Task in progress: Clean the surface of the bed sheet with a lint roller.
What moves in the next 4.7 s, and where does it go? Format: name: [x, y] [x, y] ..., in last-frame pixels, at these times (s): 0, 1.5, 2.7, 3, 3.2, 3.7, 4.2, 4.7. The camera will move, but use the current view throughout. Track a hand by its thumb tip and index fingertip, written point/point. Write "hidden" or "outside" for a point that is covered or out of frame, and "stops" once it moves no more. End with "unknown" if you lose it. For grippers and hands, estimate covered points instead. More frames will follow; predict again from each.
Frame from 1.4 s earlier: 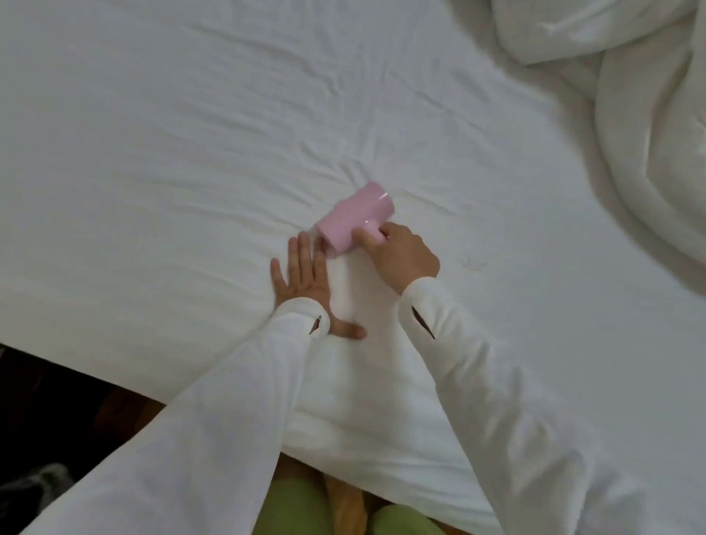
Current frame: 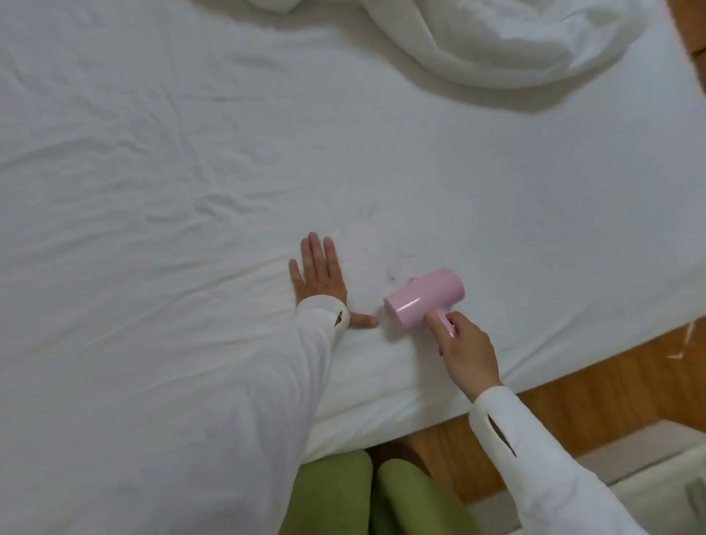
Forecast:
pink lint roller: [426, 300] [401, 274] [358, 166] [380, 221] [364, 184] [369, 190] [358, 141] [345, 141]
left hand: [383, 321]/[320, 238] [370, 328]/[324, 237] [346, 258]/[302, 168] [344, 256]/[301, 167] [339, 239]/[291, 153] [340, 245]/[293, 162] stops
right hand: [432, 312]/[435, 336] [404, 285]/[413, 287] [364, 174]/[366, 193] [387, 226]/[389, 246] [370, 185]/[375, 204] [374, 196]/[379, 212] [366, 147]/[378, 184] [352, 145]/[360, 163]

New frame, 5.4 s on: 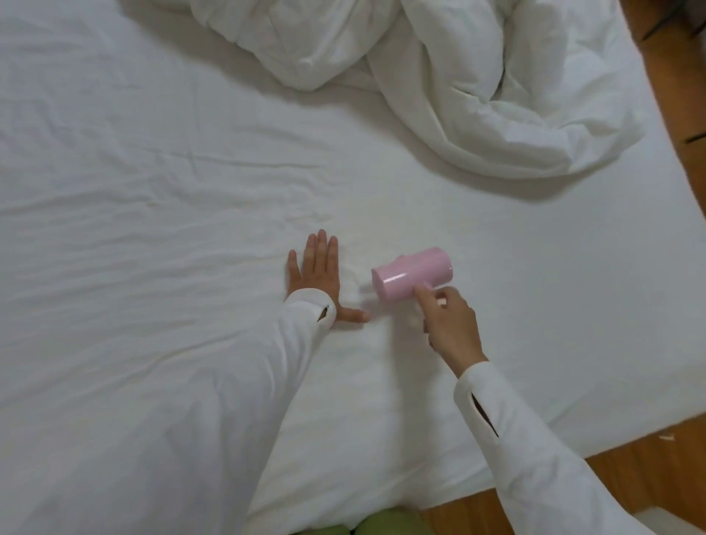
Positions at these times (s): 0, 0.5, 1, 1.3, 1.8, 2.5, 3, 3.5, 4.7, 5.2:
pink lint roller: [413, 276] [372, 177] [421, 278] [448, 326] [405, 211] [485, 309] [472, 288] [544, 248] [515, 241] [513, 248]
left hand: [369, 318]/[328, 236] [371, 276]/[329, 215] [382, 310]/[362, 249] [379, 315]/[360, 264] [368, 265]/[353, 234] [383, 302]/[388, 260] [402, 288]/[412, 254] [474, 253]/[475, 223] [459, 264]/[463, 231] [457, 266]/[471, 234]
right hand: [418, 285]/[424, 305] [378, 183]/[374, 158] [427, 288]/[423, 259] [458, 333]/[448, 304] [415, 215]/[405, 191] [497, 315]/[483, 291] [479, 301]/[472, 271] [549, 256]/[551, 234] [519, 249]/[518, 225] [520, 255]/[518, 231]

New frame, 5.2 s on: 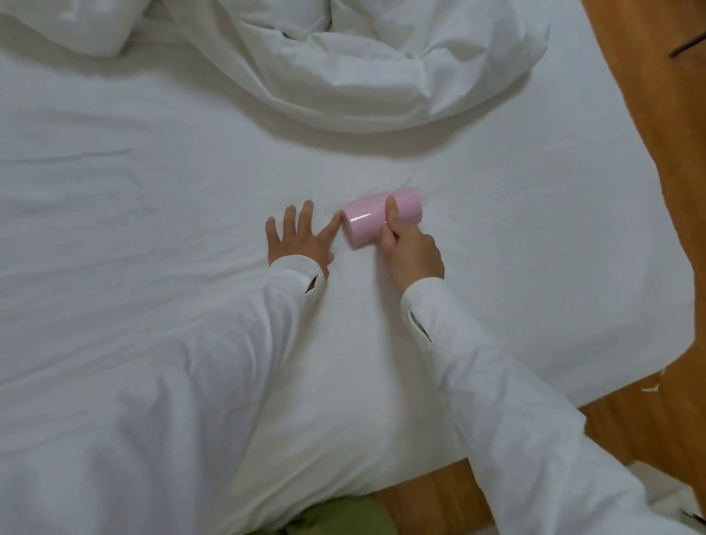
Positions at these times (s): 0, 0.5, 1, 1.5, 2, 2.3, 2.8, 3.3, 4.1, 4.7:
pink lint roller: [382, 218] [419, 322] [389, 404] outside [461, 404] [481, 300] [427, 278] [399, 242] [380, 205] [433, 271]
left hand: [324, 248]/[336, 207] [350, 308]/[360, 287] [310, 376]/[325, 308] outside [439, 345]/[438, 336] [409, 286]/[411, 266] [401, 340]/[342, 278] [399, 334]/[353, 277] [402, 339]/[356, 261] [389, 309]/[360, 266]
right hand: [388, 227]/[388, 197] [425, 330]/[429, 296] [388, 435]/[380, 389] outside [472, 431]/[434, 414] [490, 323]/[489, 287] [435, 300]/[450, 262] [410, 261]/[419, 218] [388, 215]/[399, 176] [441, 287]/[458, 248]

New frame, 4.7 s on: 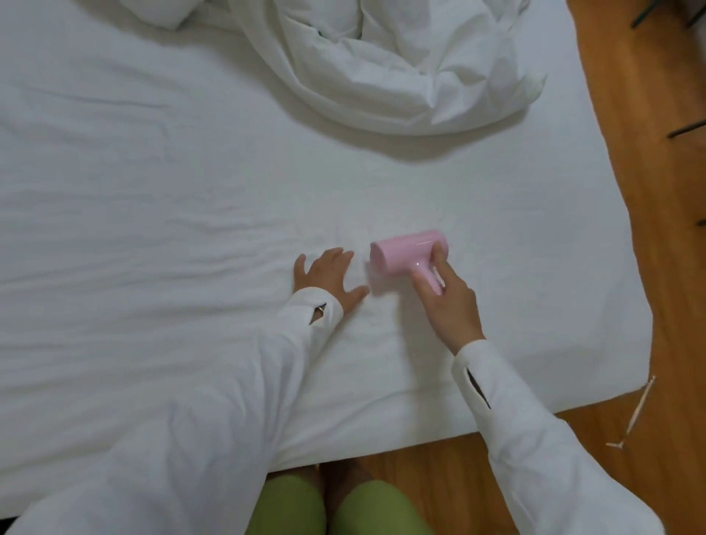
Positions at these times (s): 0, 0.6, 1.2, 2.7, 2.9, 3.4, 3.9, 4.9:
pink lint roller: [410, 255] [316, 296] [25, 336] outside outside outside outside outside
left hand: [367, 285]/[348, 245] [310, 304]/[281, 256] outside unknown
right hand: [415, 268]/[436, 239] [336, 325]/[310, 343] [86, 331]/[87, 360] outside unknown

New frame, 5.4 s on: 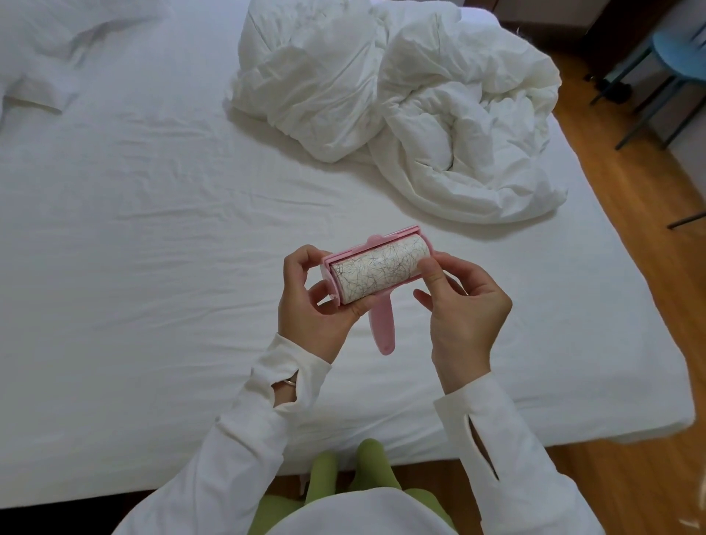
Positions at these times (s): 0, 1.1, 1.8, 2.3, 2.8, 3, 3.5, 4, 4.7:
pink lint roller: [378, 276] [353, 289] [316, 261] [326, 281] [273, 264] [254, 253] [318, 310] [338, 345] [343, 294]
left hand: [379, 301]/[330, 257] [347, 301]/[331, 290] [292, 312]/[254, 263] [293, 311]/[253, 262] [271, 313]/[214, 274] [271, 310]/[215, 272] [306, 362]/[265, 318] [366, 407]/[296, 370] [372, 357]/[311, 315]
right hand: [422, 260]/[430, 259] [360, 293]/[344, 299] [319, 271]/[324, 250] [332, 294]/[333, 272] [284, 269]/[280, 255] [266, 257]/[258, 244] [328, 312]/[321, 299] [349, 347]/[364, 357] [352, 293]/[357, 307]

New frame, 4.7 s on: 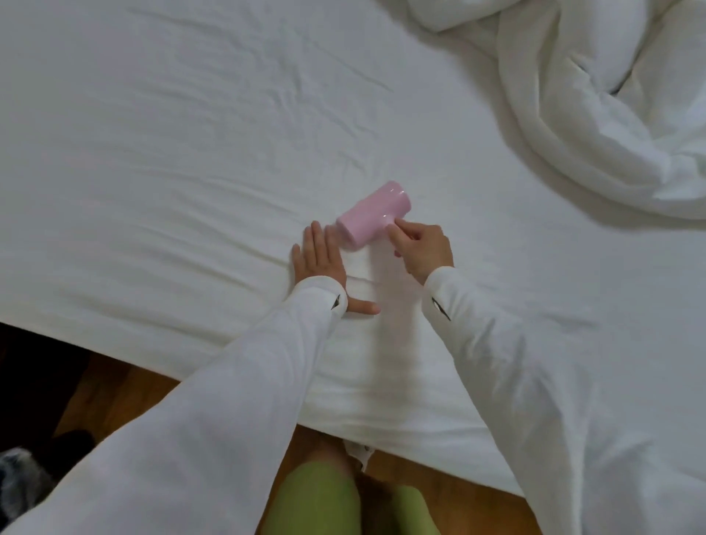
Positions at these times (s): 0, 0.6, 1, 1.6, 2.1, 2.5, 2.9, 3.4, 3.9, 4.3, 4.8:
pink lint roller: [374, 216] [407, 264] [446, 310] [401, 323] [400, 326] [399, 326] [362, 304] [371, 304] [316, 291] [380, 308] [441, 323]
left hand: [379, 310]/[324, 227] [405, 352]/[352, 263] [420, 378]/[359, 293] [391, 381]/[306, 319] [418, 386]/[315, 344] [424, 388]/[335, 340] [385, 353]/[283, 329] [379, 353]/[281, 315] [383, 357]/[280, 322] [394, 359]/[290, 331] [399, 372]/[320, 326]
right hand: [387, 219]/[385, 240] [421, 271]/[414, 277] [460, 323]/[452, 314] [417, 337]/[417, 321] [415, 339]/[418, 322] [413, 339]/[414, 320] [377, 308]/[386, 316] [391, 317]/[418, 323] [334, 301]/[359, 301] [399, 319]/[415, 316] [462, 331]/[475, 339]

